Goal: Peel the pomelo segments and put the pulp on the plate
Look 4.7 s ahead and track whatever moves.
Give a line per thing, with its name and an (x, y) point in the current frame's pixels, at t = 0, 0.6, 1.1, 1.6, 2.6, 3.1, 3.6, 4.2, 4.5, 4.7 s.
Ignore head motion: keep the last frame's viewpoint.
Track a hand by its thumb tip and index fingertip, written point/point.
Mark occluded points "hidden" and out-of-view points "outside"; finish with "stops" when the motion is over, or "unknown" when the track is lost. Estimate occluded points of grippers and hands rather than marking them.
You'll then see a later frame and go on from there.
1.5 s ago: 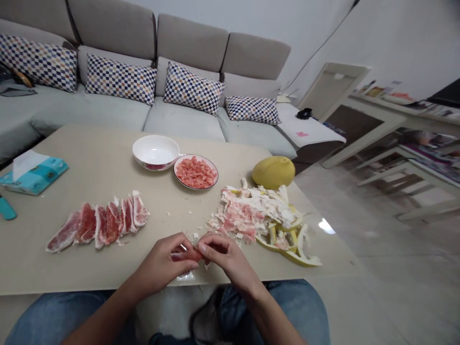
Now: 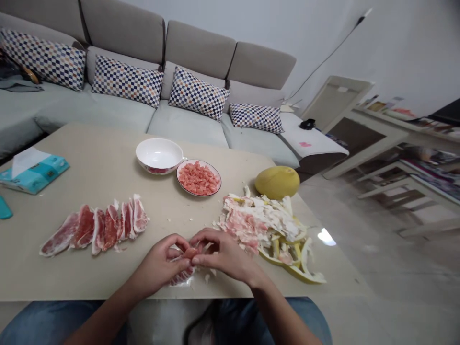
pink pomelo segment: (182, 265) (185, 230) (181, 236) (180, 238) (174, 239) stops
left hand: (197, 260)/(189, 256) (180, 234)/(181, 223) (189, 246)/(182, 229) (186, 242)/(183, 233) (192, 251)/(176, 232) (190, 250)/(175, 231) (189, 248)/(171, 228) (186, 245)/(173, 230) (189, 245)/(170, 224) (189, 246)/(173, 229)
right hand: (191, 260)/(189, 247) (204, 237)/(204, 232) (194, 245)/(194, 244) (201, 244)/(198, 242) (194, 256)/(194, 254) (192, 255)/(192, 254) (190, 254)/(193, 251) (196, 248)/(193, 246) (192, 247)/(190, 247) (194, 245)/(193, 248)

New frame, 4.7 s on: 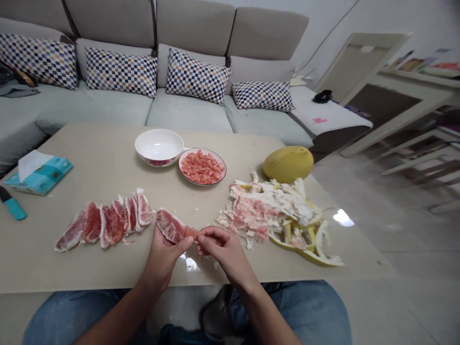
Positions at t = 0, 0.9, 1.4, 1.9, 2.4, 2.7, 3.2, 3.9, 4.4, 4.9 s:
pink pomelo segment: (174, 229) (170, 222) (173, 227) (172, 229) (169, 228) (169, 228) (170, 227) (177, 228) (170, 219) (170, 219)
small piece of pomelo pulp: hidden hidden hidden hidden hidden (196, 238) (195, 248) (204, 246) (197, 243) (193, 246)
left hand: (193, 236)/(176, 220) (182, 228)/(176, 218) (191, 234)/(174, 217) (190, 236)/(174, 218) (187, 236)/(171, 216) (187, 236)/(172, 217) (188, 235)/(173, 217) (180, 224)/(177, 215) (193, 247)/(198, 234) (195, 242)/(196, 242)
right hand: (197, 235)/(197, 239) (210, 154)/(205, 160) (193, 237)/(195, 233) (196, 235)/(196, 238) (204, 232)/(199, 234) (205, 232)/(199, 235) (196, 242)/(194, 242) (204, 241)/(200, 234) (198, 244)/(193, 234) (194, 241)/(192, 241)

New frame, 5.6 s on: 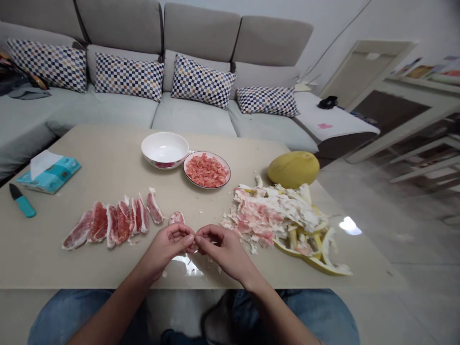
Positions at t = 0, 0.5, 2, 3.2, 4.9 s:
small piece of pomelo pulp: (194, 242) (192, 238) (192, 242) (190, 241) (210, 170)
left hand: (195, 237)/(194, 236) (192, 231)/(191, 230) (191, 236)/(190, 238) (198, 244)/(195, 238) (215, 167)/(211, 163)
right hand: (195, 237)/(194, 242) (203, 228)/(201, 232) (201, 243)/(192, 242) (211, 250)/(206, 255) (265, 238)/(259, 243)

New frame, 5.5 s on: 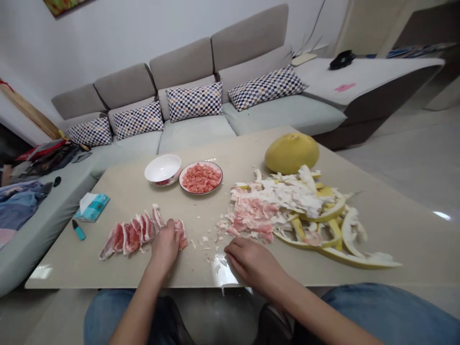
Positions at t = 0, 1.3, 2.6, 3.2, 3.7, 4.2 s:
left hand: (181, 229)/(178, 224) (175, 228)/(173, 223) (169, 228)/(169, 224) (167, 229)/(167, 226) (166, 233)/(165, 226) (166, 236)/(162, 229)
right hand: (230, 252)/(228, 259) (182, 230)/(185, 231) (179, 192)/(181, 191) (186, 185)/(187, 185) (169, 241)/(172, 228) (175, 233)/(174, 233)

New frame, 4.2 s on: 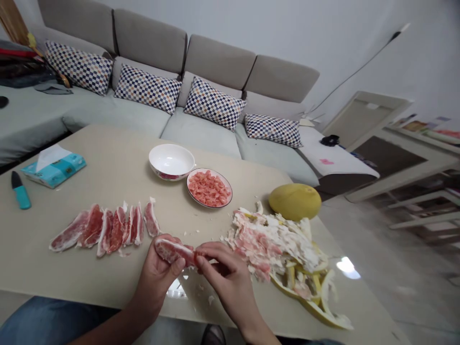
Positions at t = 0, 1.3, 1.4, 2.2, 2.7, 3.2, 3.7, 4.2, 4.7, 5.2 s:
pink pomelo segment: (175, 252) (172, 251) (173, 251) (174, 250) (174, 247) (173, 243) (170, 258) (168, 262) (160, 253) (169, 261)
small piece of pomelo pulp: hidden hidden hidden (198, 258) (198, 258) (201, 253) (194, 253) (184, 257) (190, 257) (217, 184)
left hand: (183, 256)/(172, 241) (180, 254)/(171, 240) (182, 257)/(172, 242) (181, 258)/(174, 244) (180, 253)/(174, 240) (176, 243)/(174, 235) (187, 260)/(185, 257) (179, 257)/(183, 261) (178, 253)/(178, 258) (187, 254)/(181, 260)
right hand: (197, 257)/(194, 255) (200, 248)/(195, 249) (196, 254)/(194, 250) (202, 251)/(197, 251) (201, 253)/(196, 252) (207, 248)/(198, 248) (193, 244)/(187, 245) (182, 251)/(179, 252) (189, 254)/(186, 258) (217, 183)/(212, 181)

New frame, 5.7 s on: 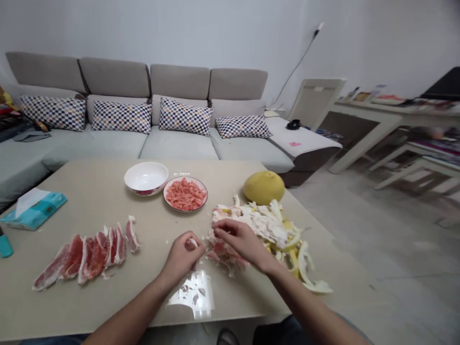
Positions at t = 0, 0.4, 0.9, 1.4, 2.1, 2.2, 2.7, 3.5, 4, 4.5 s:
pink pomelo segment: (193, 251) (217, 268) (215, 267) (208, 256) (210, 258) (212, 259) (215, 266) (207, 268) (209, 270) (218, 269)
left hand: (209, 246)/(201, 248) (223, 238)/(221, 245) (217, 239)/(222, 244) (194, 233)/(200, 240) (191, 239)/(198, 247) (192, 240)/(200, 247) (200, 253)/(210, 259) (197, 258)/(211, 259) (198, 257)/(215, 257) (202, 254)/(216, 257)
right hand: (215, 229)/(212, 231) (224, 246)/(218, 239) (242, 242)/(235, 240) (220, 266)/(218, 254) (226, 263)/(224, 267) (228, 264)/(227, 265) (234, 269)/(235, 270) (238, 254)/(238, 258) (232, 270)/(226, 257) (239, 267)/(233, 267)

